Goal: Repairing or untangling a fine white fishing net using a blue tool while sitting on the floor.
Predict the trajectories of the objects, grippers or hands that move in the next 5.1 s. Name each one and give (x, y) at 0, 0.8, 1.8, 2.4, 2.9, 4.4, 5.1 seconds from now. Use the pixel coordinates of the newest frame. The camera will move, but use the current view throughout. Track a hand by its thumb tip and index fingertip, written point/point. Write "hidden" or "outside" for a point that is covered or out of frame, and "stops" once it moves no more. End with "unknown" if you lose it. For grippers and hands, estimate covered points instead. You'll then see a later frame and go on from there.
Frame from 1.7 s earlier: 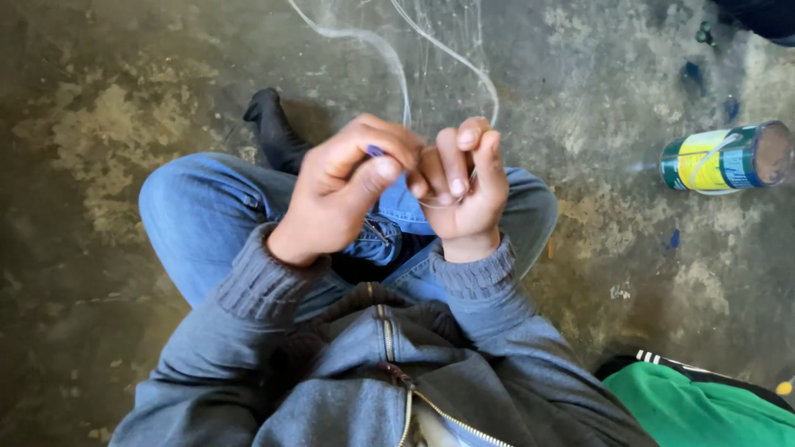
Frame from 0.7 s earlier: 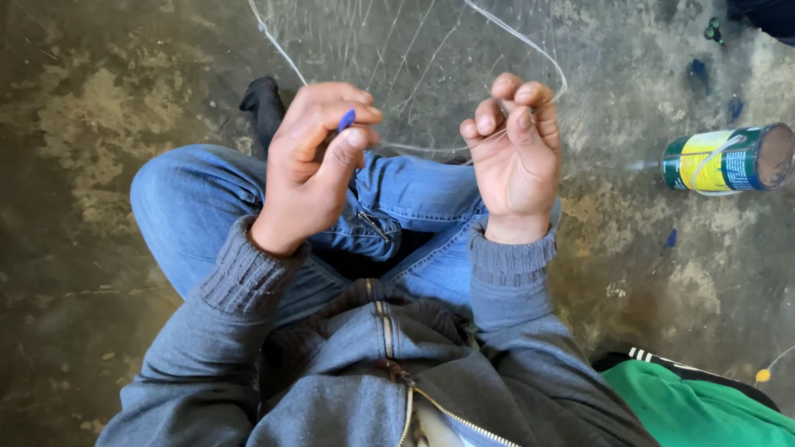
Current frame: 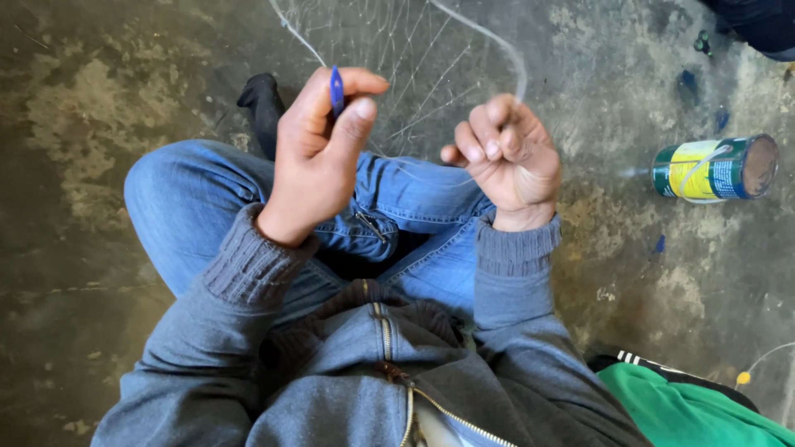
fine white fishing net: (410, 72) (426, 69) (464, 74) (468, 77) (485, 72) (476, 68) (472, 73)
blue netting needle: (337, 97) (360, 107) (392, 188) (439, 276) (487, 367) stops
metal nail clipper: (370, 226) (370, 226) (370, 226) (370, 226) hidden (433, 193) (448, 208)
left hand: (369, 102)/(380, 86) (408, 123)/(405, 91) (409, 162)/(418, 152) (512, 428)/(513, 397) (385, 246)/(389, 232) (437, 215)/(415, 177) (448, 233)/(474, 234)
right hand: (507, 139)/(491, 109) (541, 124)/(546, 119) (560, 124)/(567, 116) (571, 158)/(581, 151) (582, 148)/(592, 141) (561, 170)/(569, 163) (544, 172)/(548, 163)

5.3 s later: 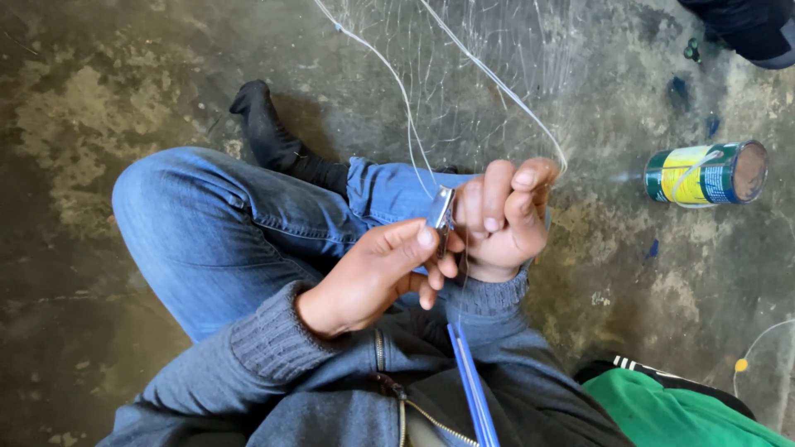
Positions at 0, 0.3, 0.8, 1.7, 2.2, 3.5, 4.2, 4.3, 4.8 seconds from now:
fine white fishing net: (460, 89) (459, 92) (455, 94) (450, 100) (450, 101) (443, 101) stops
metal nail clipper: (440, 211) (438, 206) (435, 208) (431, 219) (427, 217) (426, 220) (422, 222) (420, 223) (413, 220)
left hand: (434, 231)/(459, 251) (432, 229)/(447, 249) (428, 226)/(437, 248) (438, 242)/(440, 233) (439, 240)/(433, 222) (441, 246)/(436, 225) (436, 245)/(421, 218) (433, 244)/(417, 215) (425, 235)/(409, 206)
right hand: (526, 193)/(528, 182) (517, 196)/(518, 184) (507, 200)/(508, 187) (489, 204)/(488, 192) (484, 205)/(483, 192) (484, 207)/(483, 194) (480, 208)/(479, 194) stops

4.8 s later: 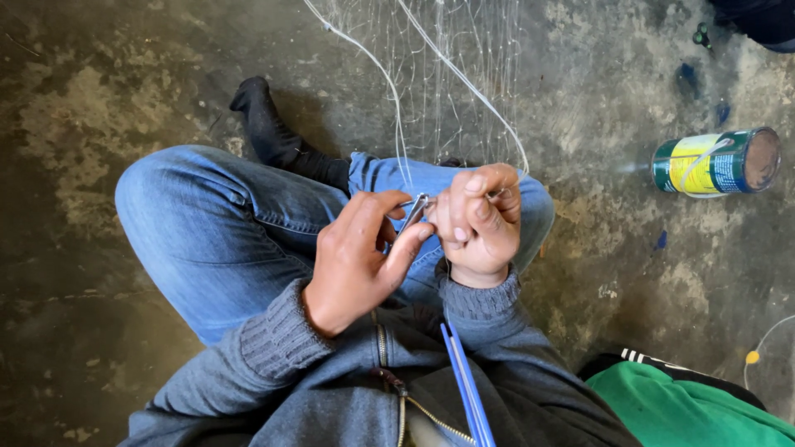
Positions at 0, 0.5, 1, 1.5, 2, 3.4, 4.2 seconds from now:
fine white fishing net: (441, 93) (440, 94) (440, 94) (440, 94) (440, 94) (462, 51) (376, 2)
blue netting needle: (467, 385) (467, 385) (467, 385) (467, 385) (467, 385) (475, 417) (315, 132)
metal nail clipper: (414, 214) (414, 211) (414, 213) (412, 214) (412, 218) hidden (376, 220)
left hand: (426, 229)/(409, 199) (425, 226)/(412, 199) (428, 227)/(417, 201) (427, 229)/(420, 203) (423, 230)/(415, 206) (456, 375)/(492, 354) (316, 132)/(339, 136)
right hand: (479, 202)/(477, 188) (475, 203)/(474, 190) (473, 205)/(471, 190) (471, 206)/(469, 193) (469, 211)/(469, 199) (530, 163)/(545, 131) (531, 93)/(521, 70)

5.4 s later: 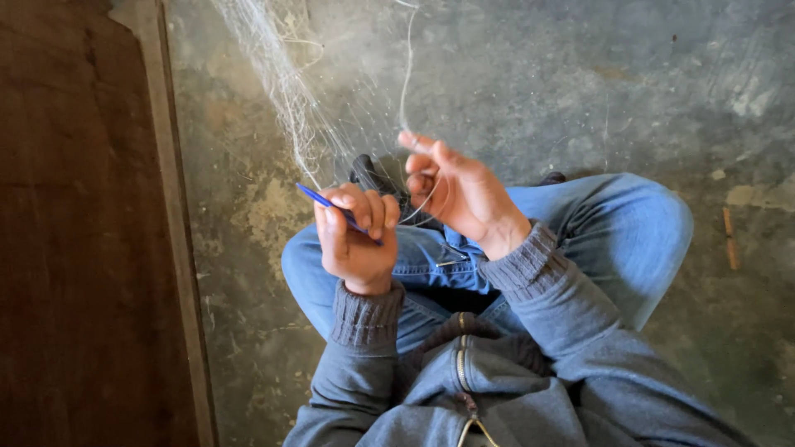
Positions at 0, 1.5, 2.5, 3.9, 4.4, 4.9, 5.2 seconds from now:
fine white fishing net: (329, 99) (409, 105) (407, 118) (406, 125) (398, 129) (396, 128) (383, 131)
blue netting needle: (335, 209) (391, 329) (404, 220) (495, 364) (500, 389) (496, 405) (502, 409)
left hand: (328, 211)/(344, 205) (392, 321)/(414, 306) (398, 224)/(389, 218) (474, 360)/(485, 342) (482, 380)/(496, 364) (481, 395)/(489, 379) (484, 399)/(494, 383)
right hand: (440, 148)/(406, 138) (418, 208)/(440, 187) (461, 245)/(449, 221) (440, 208)/(449, 196) (434, 214)/(436, 201) (432, 212)/(435, 205) (431, 221)/(430, 206)

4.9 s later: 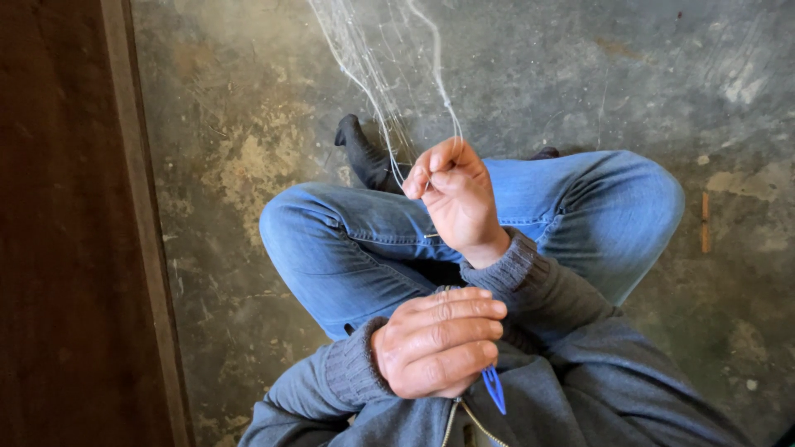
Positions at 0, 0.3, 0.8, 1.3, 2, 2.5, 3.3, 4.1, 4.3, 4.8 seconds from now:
fine white fishing net: (400, 81) (387, 82) (390, 85) (393, 89) (383, 92) (392, 88) (411, 86) (418, 87) stops
blue netting needle: (489, 376) (495, 381) (469, 408) (482, 409) (517, 366) (507, 333) (476, 302) (490, 320) (488, 328) (502, 329)
left hand: (481, 367)/(490, 350) (485, 371)/(496, 355) (469, 395)/(477, 378) (480, 395)/(487, 377) (498, 365)/(518, 344) (495, 328)/(506, 313) (482, 312)/(493, 307) (494, 330)/(505, 322) (492, 340)/(504, 331) (507, 340)/(517, 330)
right hand: (433, 177)/(437, 170) (432, 187)/(432, 170) (431, 180)/(434, 176) (437, 173)/(439, 167) (434, 187)/(402, 171) (458, 174)/(448, 179) (456, 195)/(455, 187) (459, 180)/(461, 171) (458, 178)/(459, 171) (445, 190)/(451, 178)

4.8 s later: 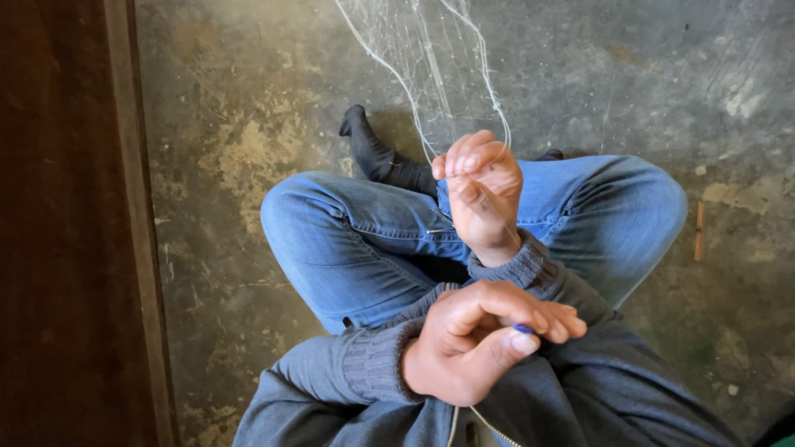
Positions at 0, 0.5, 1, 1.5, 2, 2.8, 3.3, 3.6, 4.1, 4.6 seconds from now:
fine white fishing net: (443, 75) (409, 68) (419, 67) (423, 66) (409, 68) (413, 71) (424, 74) (410, 73) (414, 69) (419, 78)
blue netting needle: (522, 329) (422, 139) (442, 158) (459, 269) (454, 337) (370, 289) (422, 173) (438, 195) (445, 214) (361, 365)
left hand: (526, 340)/(537, 331) (393, 130)/(408, 110) (429, 159)/(426, 155) (453, 246)/(465, 225) (418, 430)/(445, 410) (377, 268)/(379, 267) (398, 181)/(410, 170) (413, 186)/(426, 186) (462, 239)/(471, 238) (370, 438)/(364, 419)
right hand: (465, 187)/(470, 174) (477, 159)/(470, 168) (480, 166)/(473, 171) (453, 163)/(453, 170) (452, 188)/(449, 186) (529, 190)/(471, 174) (463, 209)/(466, 178) (470, 208)/(460, 190) (466, 178)/(453, 183) (442, 184)/(447, 179)

